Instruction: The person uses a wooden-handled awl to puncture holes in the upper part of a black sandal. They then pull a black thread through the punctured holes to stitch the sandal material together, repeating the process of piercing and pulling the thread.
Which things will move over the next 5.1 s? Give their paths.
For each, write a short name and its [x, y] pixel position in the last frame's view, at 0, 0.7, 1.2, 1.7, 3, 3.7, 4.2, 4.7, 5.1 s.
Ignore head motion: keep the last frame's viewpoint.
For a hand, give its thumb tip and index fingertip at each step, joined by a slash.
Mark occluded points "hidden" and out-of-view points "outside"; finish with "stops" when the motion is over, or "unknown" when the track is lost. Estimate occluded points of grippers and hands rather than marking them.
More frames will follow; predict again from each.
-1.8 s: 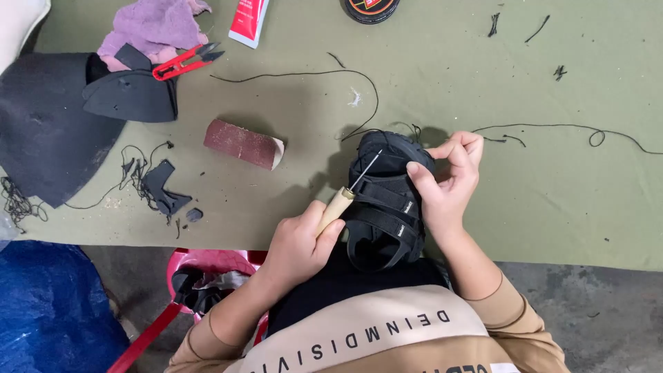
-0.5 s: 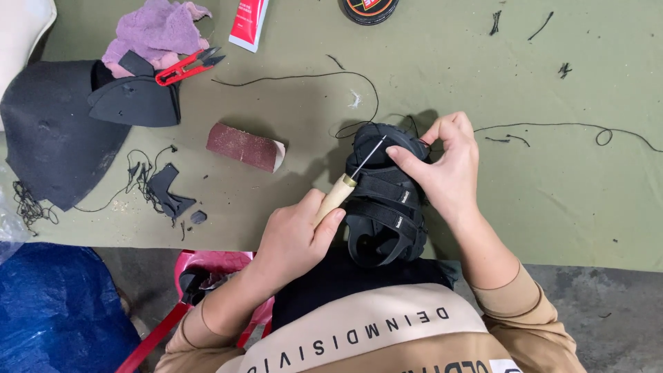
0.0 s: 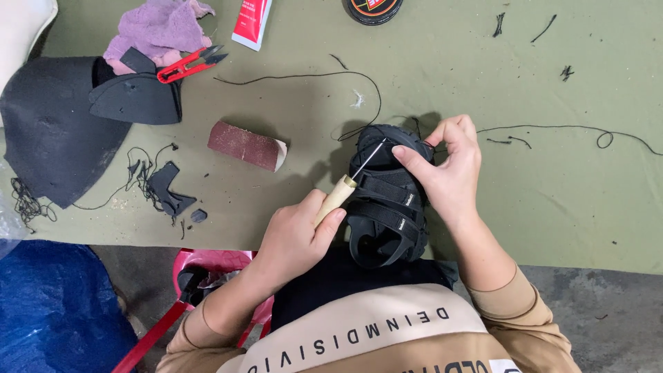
left hand: [337, 211]/[326, 218] [337, 208]/[326, 210] [339, 210]/[327, 211] [337, 212]/[324, 212] [337, 203]/[325, 205] [336, 201]/[326, 202] [333, 205]/[322, 207] [327, 208]/[312, 210] [327, 209]/[310, 211]
right hand: [397, 151]/[429, 152] [406, 147]/[435, 154] [408, 145]/[434, 152] [408, 142]/[433, 151] [417, 145]/[438, 155] [418, 151]/[439, 155] stops

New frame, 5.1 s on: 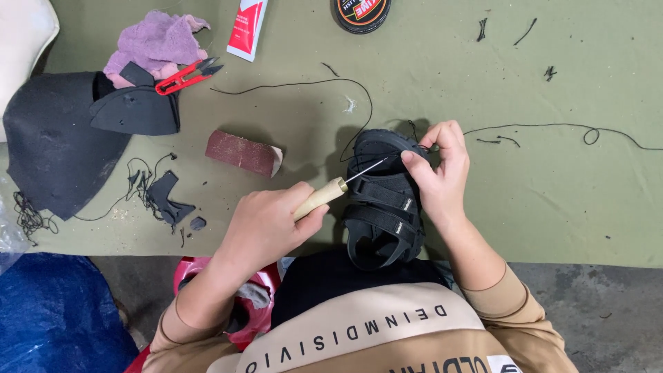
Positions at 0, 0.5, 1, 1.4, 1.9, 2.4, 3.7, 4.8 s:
wooden-handled awl: [334, 190] [335, 189] [335, 188] [336, 185] [330, 179] [323, 175] [229, 150] [224, 88]
long black thread: [515, 125] [515, 125] [515, 125] [515, 125] [516, 124] [515, 124] [513, 119] [493, 131]
left hand: [320, 210]/[303, 213] [320, 212]/[302, 217] [323, 210]/[305, 216] [324, 208]/[309, 212] [316, 199]/[303, 197] [308, 191]/[297, 189] [233, 173]/[246, 172] [334, 106]/[352, 91]
right hand: [403, 154]/[425, 156] [391, 156]/[420, 154] [393, 153]/[421, 153] [397, 152]/[423, 154] [399, 155]/[425, 158] [397, 157]/[425, 157] [398, 152]/[424, 153] [410, 147]/[410, 155]

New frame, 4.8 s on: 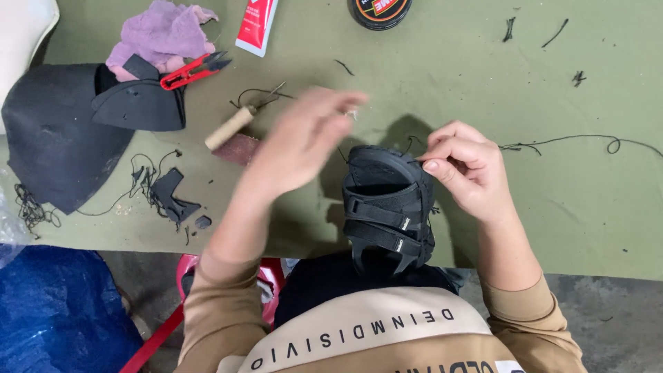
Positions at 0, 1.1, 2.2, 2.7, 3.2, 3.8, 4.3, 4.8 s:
black sandal: [387, 210] [394, 218] [403, 187] [401, 188] [401, 188] [401, 188] [398, 186] [437, 179]
long black thread: [513, 146] [495, 128] [516, 145] [540, 121] [535, 127] [535, 127] [542, 133] [517, 127]
left hand: [347, 118]/[365, 101] [415, 156]/[372, 164] [384, 137]/[366, 106] [348, 146]/[346, 155] [353, 139]/[363, 115] [359, 140]/[362, 132] [383, 136]/[370, 138] [408, 211]/[396, 216]
right hand: [423, 159]/[423, 167] [588, 81]/[570, 93] [553, 169]/[547, 154] unknown

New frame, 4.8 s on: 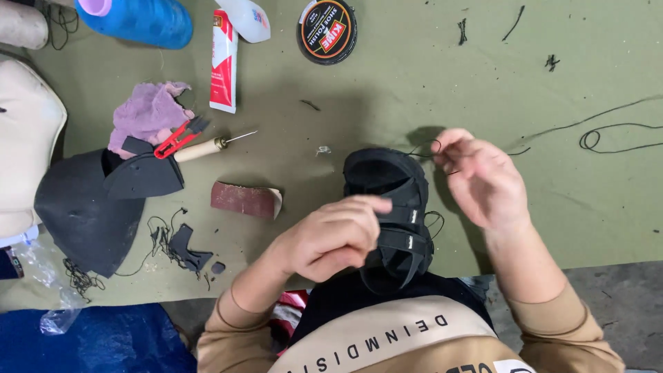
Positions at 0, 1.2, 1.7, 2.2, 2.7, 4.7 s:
black sandal: [391, 218] [396, 226] [404, 233] [401, 234] [386, 240] [395, 213]
long black thread: [456, 155] [511, 155] [523, 148] [531, 145] [505, 171] [480, 145]
left hand: [360, 260]/[360, 258] [285, 290]/[296, 299] [250, 244]/[261, 261] [246, 228]/[254, 246] [238, 214]/[246, 230] [181, 214]/[123, 191]
right hand: [477, 159]/[454, 170] [406, 185]/[420, 184] [419, 199]/[438, 199] [417, 204]/[438, 205] [424, 208]/[436, 216] unknown

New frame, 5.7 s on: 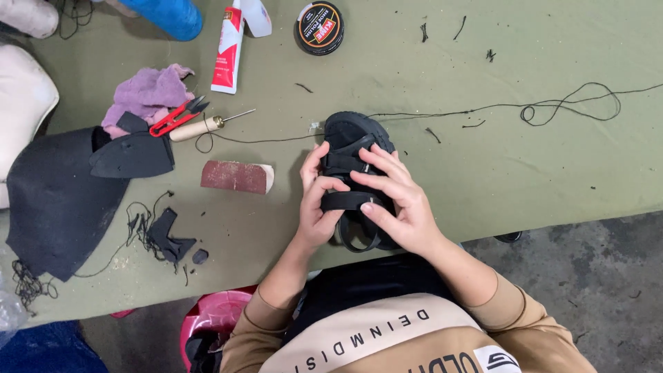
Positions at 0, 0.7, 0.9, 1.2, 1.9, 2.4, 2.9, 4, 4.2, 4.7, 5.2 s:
black sandal: [357, 178] [365, 190] [365, 189] [366, 180] stops
wooden-handled awl: [208, 125] [208, 125] [207, 126] [207, 123] [187, 135] [334, 169] [345, 158] [346, 167] stops
left hand: [351, 196]/[346, 191] [242, 156]/[236, 126] [212, 139]/[197, 110] [201, 120]/[202, 112] [209, 131]/[198, 112] [328, 163]/[328, 152] [330, 145]/[331, 129] [334, 158]/[329, 130] stops
right hand: [362, 205]/[353, 175] [368, 211]/[365, 175] [368, 208]/[366, 175] [373, 198]/[369, 173] [370, 193]/[366, 172] stops

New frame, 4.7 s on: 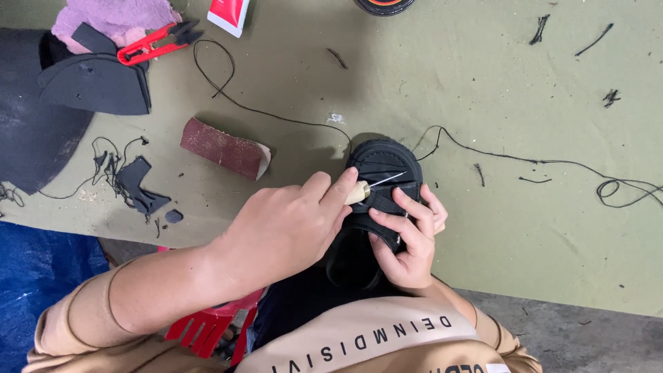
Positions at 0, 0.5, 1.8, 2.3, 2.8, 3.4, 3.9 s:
wooden-handled awl: [358, 192] [360, 192] [364, 199] [363, 198] [375, 194] [390, 180] [392, 174]
left hand: [345, 209]/[350, 172] [346, 210]/[352, 173] [346, 213]/[357, 181] [346, 217]/[347, 190] [363, 211]/[340, 215] [379, 200]/[351, 191] [380, 196]/[355, 184]
right hand: [374, 230]/[374, 215] [375, 229]/[374, 216] [376, 229]/[375, 217] [380, 224]/[375, 216] [389, 216]/[377, 215] [402, 214]/[386, 212] [406, 216]/[385, 212]

